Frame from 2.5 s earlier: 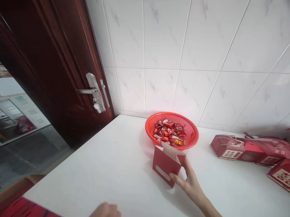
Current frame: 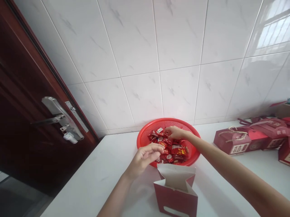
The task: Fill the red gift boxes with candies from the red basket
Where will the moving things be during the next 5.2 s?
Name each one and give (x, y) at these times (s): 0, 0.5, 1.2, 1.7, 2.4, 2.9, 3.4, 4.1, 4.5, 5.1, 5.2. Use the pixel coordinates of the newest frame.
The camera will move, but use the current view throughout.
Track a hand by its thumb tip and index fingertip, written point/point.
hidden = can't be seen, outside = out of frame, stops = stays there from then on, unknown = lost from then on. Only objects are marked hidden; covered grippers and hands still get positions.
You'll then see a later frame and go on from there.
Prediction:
large red snack packet: hidden (161, 134) (158, 132) (157, 132) (157, 136) (156, 135) (155, 133) stops
red candy with white round label: hidden hidden hidden (171, 132) (162, 128) (159, 133) (158, 131) (156, 134) stops
left hand: (161, 152)/(164, 152) (166, 135)/(162, 131) (161, 132)/(158, 135) (159, 132)/(158, 131) (158, 133)/(158, 129) (159, 132)/(157, 132) (156, 131)/(153, 133) stops
right hand: (169, 138)/(167, 136) (163, 132)/(163, 135) (172, 141)/(173, 139) (169, 131)/(172, 133) (169, 134)/(167, 132) (171, 133)/(165, 126) (172, 149)/(166, 144) (167, 141)/(164, 139) (165, 143)/(165, 140) (165, 131)/(165, 126) (165, 132)/(165, 127)

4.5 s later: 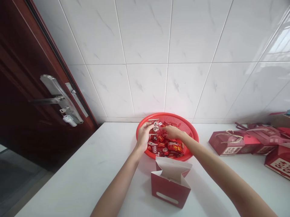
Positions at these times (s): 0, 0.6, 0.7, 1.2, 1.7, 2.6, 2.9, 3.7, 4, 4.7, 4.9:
large red snack packet: (154, 127) (152, 126) (153, 127) (158, 127) (158, 125) (163, 127) (161, 125) (162, 125) (158, 124) (151, 127) (151, 126)
red polka-dot candy packet: hidden (164, 125) (165, 125) (167, 130) (166, 129) (169, 134) (168, 132) (167, 132) (165, 130) (157, 125) (157, 124)
left hand: (155, 125)/(153, 126) (154, 124)/(152, 126) (155, 124)/(153, 126) (162, 127)/(159, 128) (161, 127)/(159, 126) (165, 131)/(162, 129) (163, 129)/(160, 126) (163, 126)/(161, 132) (159, 125)/(158, 129) (152, 123)/(151, 125) (152, 123)/(151, 125)
right hand: (162, 136)/(163, 134) (166, 126)/(165, 121) (166, 127)/(166, 122) (163, 133)/(163, 126) (168, 131)/(167, 128) (172, 134)/(172, 133) (172, 130)/(171, 134) (169, 133)/(170, 135) (173, 127)/(170, 132) (161, 142)/(161, 142) (161, 141)/(163, 140)

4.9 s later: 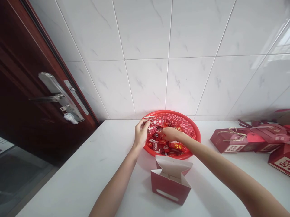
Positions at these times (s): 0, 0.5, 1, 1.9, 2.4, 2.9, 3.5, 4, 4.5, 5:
large red snack packet: (151, 124) (151, 124) (151, 124) (157, 124) (158, 126) (158, 126) (172, 143) (172, 158) (174, 163) (171, 184)
red candy with white round label: hidden hidden hidden hidden hidden hidden (139, 146) (154, 162) (153, 165) (153, 171)
red polka-dot candy packet: (157, 122) (157, 123) (157, 123) (164, 130) (173, 126) (174, 129) (199, 142) (197, 158) (193, 165) (200, 169)
left hand: (152, 121)/(151, 123) (152, 121)/(151, 123) (152, 122)/(151, 123) (159, 125)/(159, 128) (157, 122)/(157, 128) (156, 121)/(157, 123) (155, 142)/(158, 145) (166, 170)/(162, 171) (165, 177)/(168, 162) (165, 180)/(164, 169)
right hand: (161, 139)/(163, 138) (161, 141)/(162, 139) (159, 141)/(162, 140) (165, 127)/(166, 128) (173, 123)/(173, 126) (166, 131)/(168, 131) (184, 148)/(190, 150) (188, 163)/(194, 169) (187, 164)/(196, 172) (190, 169)/(202, 177)

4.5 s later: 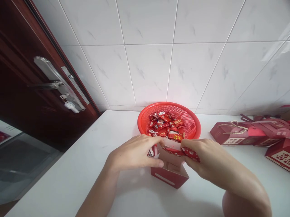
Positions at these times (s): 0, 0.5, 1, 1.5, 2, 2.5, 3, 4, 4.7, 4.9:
large red snack packet: (172, 151) (169, 170) hidden hidden hidden hidden hidden hidden hidden hidden
red candy with white round label: (152, 153) (152, 158) (155, 161) (155, 160) (154, 162) (155, 164) (164, 148) (172, 138) (172, 154) (167, 147)
red polka-dot candy packet: (191, 154) (198, 157) (190, 159) (182, 158) (179, 161) (170, 171) hidden hidden hidden hidden
left hand: (163, 164)/(166, 151) (163, 166)/(162, 157) (164, 169)/(159, 164) (165, 167)/(164, 162) (165, 169)/(164, 163) (165, 170)/(164, 163) (165, 150)/(177, 125) (167, 140)/(169, 120) unknown
right hand: (185, 153)/(193, 161) (188, 157)/(199, 165) (185, 163)/(184, 163) (179, 162)/(171, 161) (174, 163)/(166, 165) (175, 162)/(169, 167) (169, 147)/(170, 149) (178, 139)/(176, 130) (179, 151)/(179, 157) (177, 145)/(176, 151)

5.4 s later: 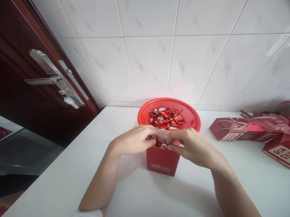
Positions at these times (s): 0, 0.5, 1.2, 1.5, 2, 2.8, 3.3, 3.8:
red gift box with window: (163, 155) (163, 154) (163, 155) (166, 140) (166, 135) (172, 136) (172, 139) (172, 141)
left hand: (153, 140)/(161, 143) (154, 141)/(161, 143) (159, 137)/(160, 143) (154, 117)/(152, 123) (153, 112)/(153, 118) (160, 116)/(159, 105) (160, 118)/(161, 111) (162, 119)/(163, 116)
right hand: (172, 143)/(170, 150) (174, 145)/(172, 154) (181, 127)/(179, 131) (181, 120)/(176, 113) (175, 121)/(168, 116) (182, 118)/(181, 117) (184, 119)/(180, 111) (184, 122)/(181, 117)

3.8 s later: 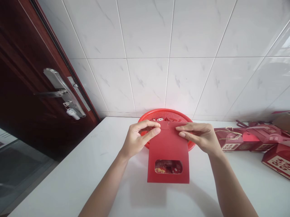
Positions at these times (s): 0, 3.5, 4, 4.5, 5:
red gift box with window: (169, 152) (289, 162) stops
right hand: (179, 133)/(177, 129) (173, 210)/outside (172, 210)/outside (172, 210)/(168, 216) (184, 180)/(179, 176)

